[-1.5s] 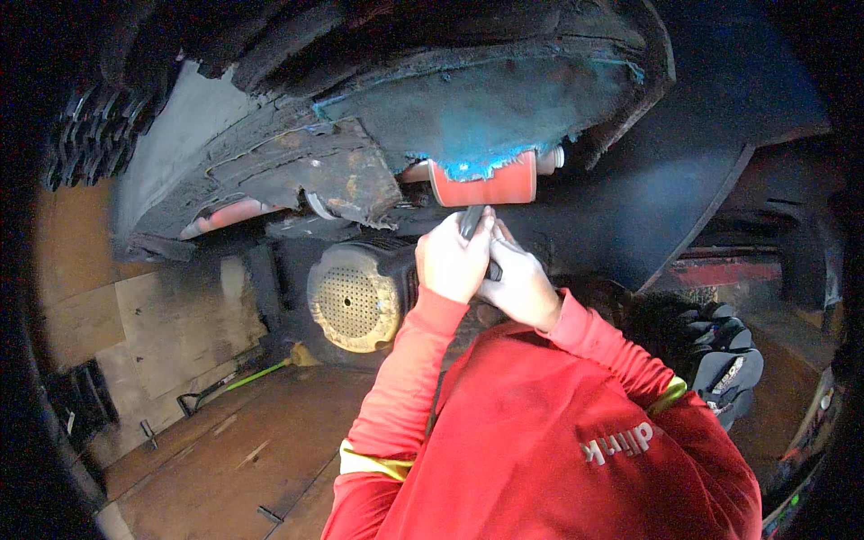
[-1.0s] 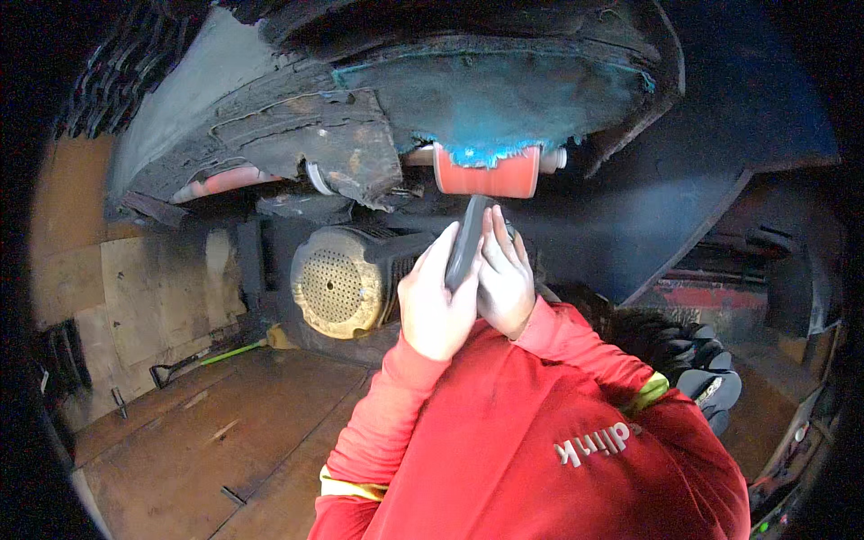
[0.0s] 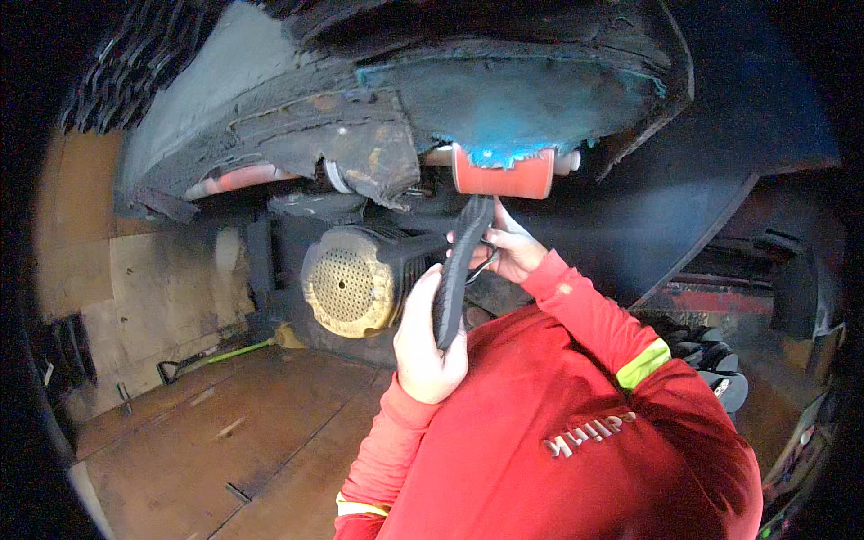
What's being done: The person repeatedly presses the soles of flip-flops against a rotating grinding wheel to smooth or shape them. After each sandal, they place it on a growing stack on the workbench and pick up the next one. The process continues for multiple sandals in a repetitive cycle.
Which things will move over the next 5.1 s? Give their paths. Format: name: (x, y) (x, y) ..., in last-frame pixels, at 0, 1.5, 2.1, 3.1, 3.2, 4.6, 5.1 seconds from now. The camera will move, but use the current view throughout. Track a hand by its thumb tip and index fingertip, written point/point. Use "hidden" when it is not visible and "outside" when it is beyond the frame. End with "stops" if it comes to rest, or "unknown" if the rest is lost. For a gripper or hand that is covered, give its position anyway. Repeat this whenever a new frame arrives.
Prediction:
black flip-flop: (459, 267) (472, 287) (488, 267) (483, 243) (483, 241) (497, 228) (469, 234)
left hand: (453, 311)/(434, 267) (481, 357)/(464, 259) (494, 308)/(470, 249) (502, 236)/(488, 230) (502, 235)/(487, 231) (508, 239)/(495, 217) (468, 255)/(457, 230)
right hand: (490, 225)/(480, 194) (493, 254)/(502, 202) (487, 301)/(516, 207) (479, 297)/(485, 240) (477, 299)/(482, 242) (508, 253)/(499, 221) (509, 219)/(517, 192)

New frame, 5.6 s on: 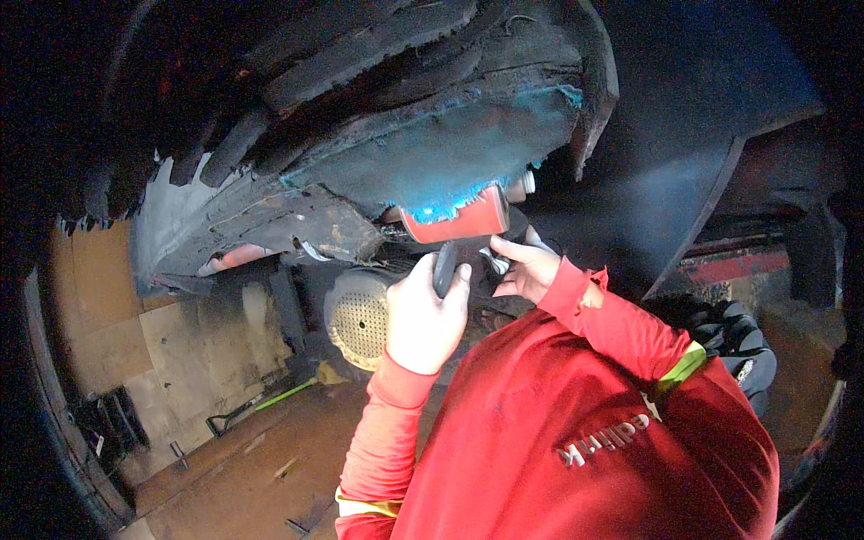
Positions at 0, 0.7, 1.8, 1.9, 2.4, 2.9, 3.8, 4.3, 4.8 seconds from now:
black flip-flop: (462, 259) (455, 272) (462, 320) (465, 326) (483, 337) (486, 332) (480, 321) (499, 284) (495, 271)
left hand: (463, 270)/(450, 251) (454, 303)/(441, 279) (451, 381)/(433, 346) (452, 394)/(432, 360) (460, 427)/(438, 399) (471, 409)/(447, 377) (472, 270)/(453, 264) (491, 257)/(469, 239) (488, 255)/(467, 247)
right hand: (493, 239)/(495, 221) (484, 253)/(483, 237) (474, 272)/(459, 250) (477, 276)/(458, 256) (478, 316)/(475, 245) (483, 291)/(474, 239) (472, 340)/(455, 281) (493, 310)/(477, 259) (477, 314)/(473, 265)

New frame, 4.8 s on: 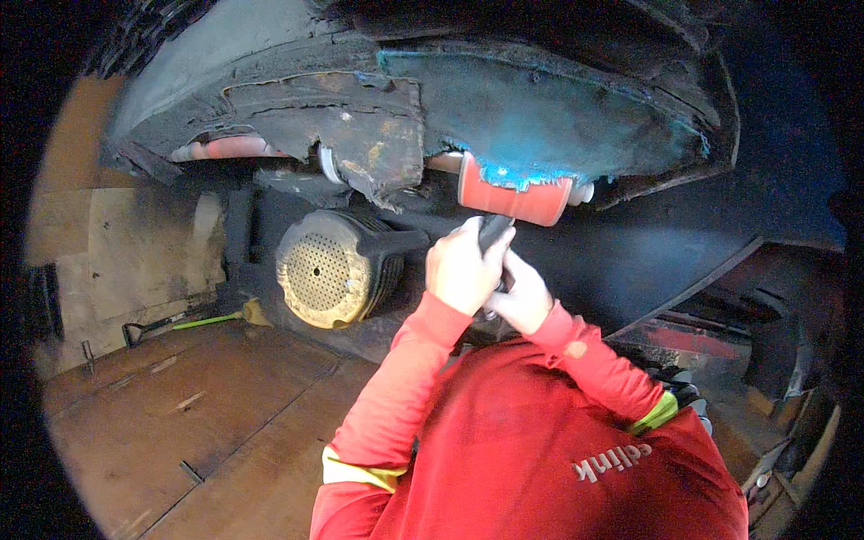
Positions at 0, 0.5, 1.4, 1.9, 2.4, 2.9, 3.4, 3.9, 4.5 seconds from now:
black flip-flop: (494, 256) (479, 266) (252, 279) hidden hidden hidden hidden hidden hidden
left hand: (507, 236)/(483, 222) (500, 243)/(472, 231) (162, 424)/(170, 288) (198, 328)/(216, 309) (186, 315)/(203, 301) (113, 65)/(173, 3) unknown
right hand: (470, 292)/(478, 242) (463, 312)/(467, 252) (496, 429)/outside unknown

